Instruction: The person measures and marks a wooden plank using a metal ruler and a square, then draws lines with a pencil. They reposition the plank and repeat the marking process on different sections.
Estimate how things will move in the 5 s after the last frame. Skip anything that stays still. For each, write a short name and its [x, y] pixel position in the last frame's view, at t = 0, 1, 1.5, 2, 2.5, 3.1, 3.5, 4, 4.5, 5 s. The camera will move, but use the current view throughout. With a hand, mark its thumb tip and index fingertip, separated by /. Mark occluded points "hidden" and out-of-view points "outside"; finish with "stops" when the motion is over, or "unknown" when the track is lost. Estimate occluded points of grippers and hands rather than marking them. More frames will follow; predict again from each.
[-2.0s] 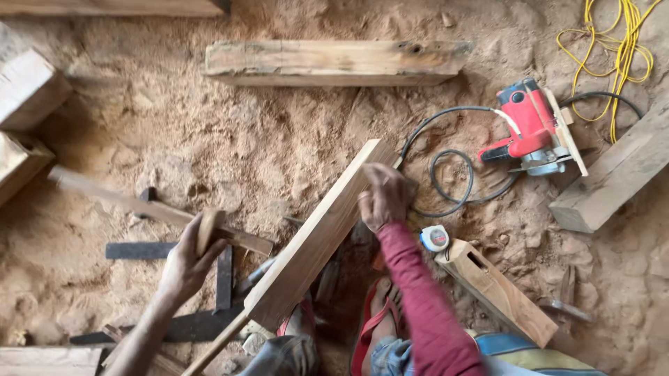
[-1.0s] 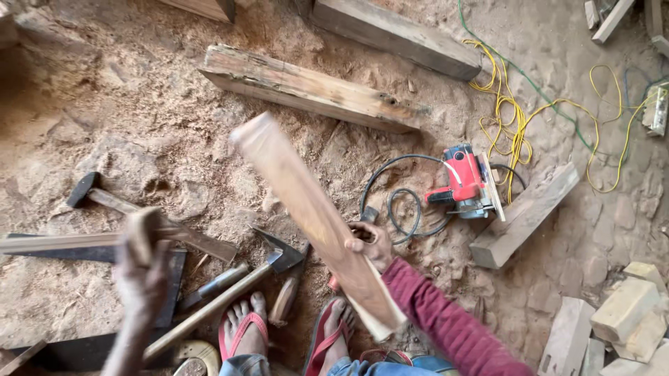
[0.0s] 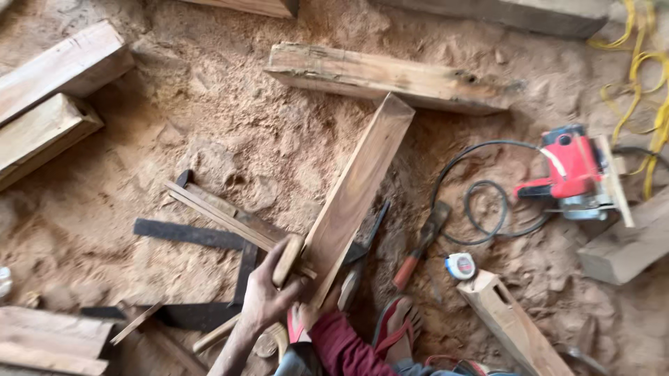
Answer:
smooth reddish-brown wooden plank: [353, 201] [354, 199] [352, 198] [352, 200] [352, 198] [344, 202] [356, 190] [281, 195] [194, 117] [219, 120]
wooden marking gauge: [280, 256] [277, 273] [308, 214] [298, 242] [276, 281] [170, 269] [146, 241] stops
left hand: [301, 277]/[285, 235] [301, 294]/[287, 254] [330, 236]/[318, 196] [320, 266]/[306, 224] [300, 308]/[286, 263] [200, 267]/[167, 255] [350, 270]/[332, 209] [269, 262]/[252, 223] [273, 152]/[225, 137] [280, 184]/[246, 154]
right hand: [347, 261]/[308, 242] [346, 264]/[303, 250] [340, 264]/[321, 242] [346, 272]/[321, 247] [346, 269]/[315, 254] [336, 265]/[305, 260] [331, 257]/[308, 259] [344, 232]/[334, 241] [365, 207]/[364, 204] [409, 108]/[408, 53]

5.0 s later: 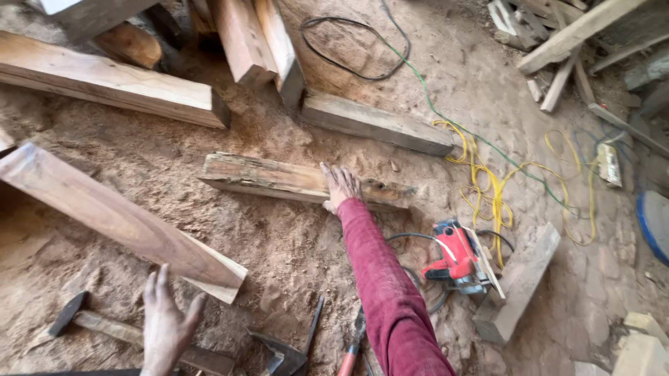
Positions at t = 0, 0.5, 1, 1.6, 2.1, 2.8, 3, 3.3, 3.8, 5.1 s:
pale wooden beam with a knot hole: [305, 181] [264, 202] [134, 187] [178, 194] [161, 178] [178, 193] stops
grey beam with a rotten end: [378, 123] [378, 123] [378, 123] [378, 123] [378, 123] [378, 152] [378, 172] [378, 169] [384, 190] [378, 166]
left hand: [203, 294]/[160, 263] [235, 296]/[206, 257] [220, 291]/[201, 263] [257, 268]/[244, 239] [274, 242]/[272, 217] [282, 255]/[269, 229] [283, 253]/[268, 226] [281, 253]/[265, 226] stops
right hand: [329, 207]/[325, 163] [277, 229]/[285, 185] [188, 230]/[201, 191] [258, 275]/[272, 240] [343, 179]/[345, 164] [317, 205]/[329, 169] [315, 218]/[321, 188] [325, 194]/[328, 152] [312, 234]/[335, 197] [314, 189]/[329, 148]

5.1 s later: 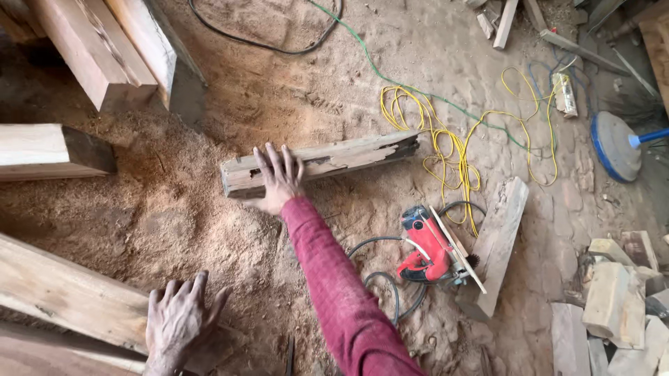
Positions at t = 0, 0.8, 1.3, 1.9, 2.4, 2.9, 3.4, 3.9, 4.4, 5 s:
grey beam with a rotten end: [322, 163] [330, 200] [324, 270] [215, 329] [200, 336] [201, 329] [183, 301] [176, 297] [143, 260] [114, 236]
left hand: [225, 293]/[200, 270] [232, 283]/[204, 258] [281, 351]/[248, 299] outside/[35, 370] outside/[66, 365] outside [58, 362]/[32, 356] [42, 354]/[54, 348] outside/[44, 331] outside
right hand: [255, 201]/[261, 148] [303, 230]/[273, 204] [308, 294]/[265, 280] [328, 309]/[324, 283] [313, 319]/[311, 295] [304, 334]/[300, 309] [296, 341]/[290, 318] [292, 344]/[286, 322] [294, 348]/[288, 326] [296, 350]/[291, 332]

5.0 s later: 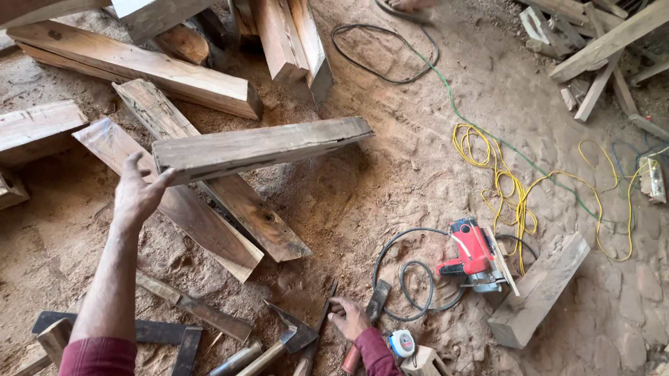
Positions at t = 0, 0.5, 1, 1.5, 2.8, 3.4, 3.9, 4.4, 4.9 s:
grey beam with a rotten end: [263, 149] [263, 144] [263, 144] [269, 145] [272, 170] [282, 172] [290, 200] [287, 201] [246, 260]
left hand: [176, 171]/[135, 152] [233, 171]/[203, 132] [227, 182]/[212, 159] [208, 164]/[196, 134] [228, 212]/[225, 182] [232, 211]/[218, 155] [247, 253]/[244, 223] [241, 236]/[236, 195] [156, 300]/[179, 268]
right hand: [331, 318]/[330, 303] [330, 319]/[331, 302] [328, 316]/[331, 300] [328, 318]/[332, 301] [326, 315]/[332, 298] [327, 315]/[332, 299] [326, 316]/[333, 299] [326, 315]/[332, 298] [394, 260]/[382, 259]

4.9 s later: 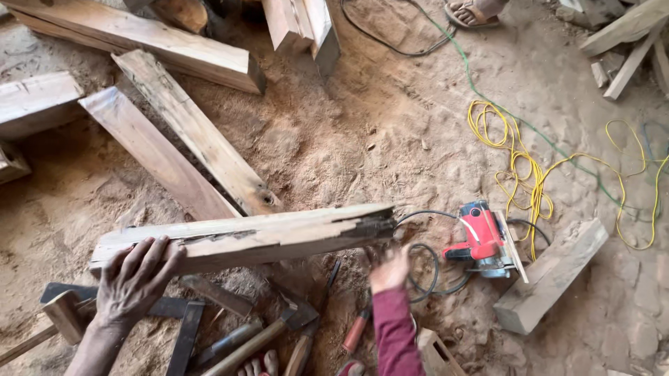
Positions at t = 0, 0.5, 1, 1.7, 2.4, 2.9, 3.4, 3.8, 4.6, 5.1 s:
grey beam with a rotten end: [246, 238] [242, 250] [249, 247] [247, 250] [214, 234] [222, 229] stops
blue and white tape measure: [402, 323] [402, 323] [402, 323] [402, 323] [402, 323] [404, 326] [394, 295] [292, 289] [374, 229] [372, 229]
dark fragment of rotten wood: hidden hidden hidden [444, 152] [419, 132] stops
left hand: [161, 274]/[183, 244] [188, 285]/[169, 246] [186, 282]/[169, 244] [149, 251]/[128, 233] [83, 216]/[119, 215] [113, 299]/[105, 293] [216, 298]/[209, 287] [286, 288]/[285, 284] [93, 250]/[76, 251] [91, 246]/[80, 252]
right hand: [401, 242]/[389, 240] [391, 223]/[395, 221] [364, 236]/[374, 222] [443, 165]/[456, 158] [380, 198]/[385, 189] [400, 323]/[411, 299] [400, 283]/[394, 274] [297, 284]/[299, 259] [365, 230]/[378, 228] [362, 229]/[373, 227]

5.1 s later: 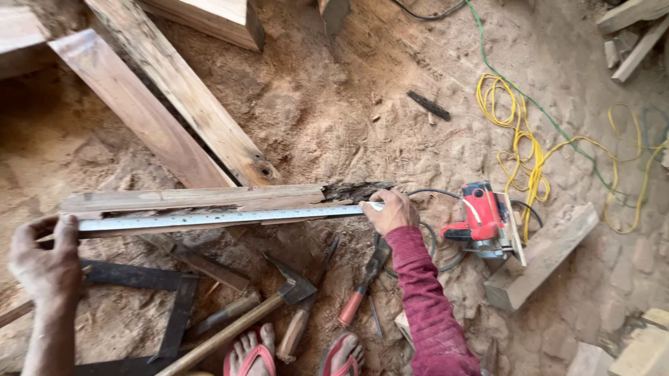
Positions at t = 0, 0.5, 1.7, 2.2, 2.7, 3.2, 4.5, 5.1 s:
blue and white tape measure: [376, 208] [355, 256] [377, 207] [379, 209] [365, 196] [364, 195] [361, 203] [362, 207]
left hand: [70, 215]/[57, 222] [98, 236]/[97, 246] [68, 214]/[55, 219] [70, 225]/[53, 234] [66, 214]/[55, 212] [72, 204]/[61, 210] [100, 254]/[80, 242] [323, 338]/[336, 325]
right hand: [363, 206]/[374, 205] [344, 246]/[360, 231] [367, 200]/[378, 196] [364, 206]/[377, 204] [353, 196]/[365, 195] [353, 193]/[363, 193] [353, 198]/[361, 194] [351, 203]/[361, 201]

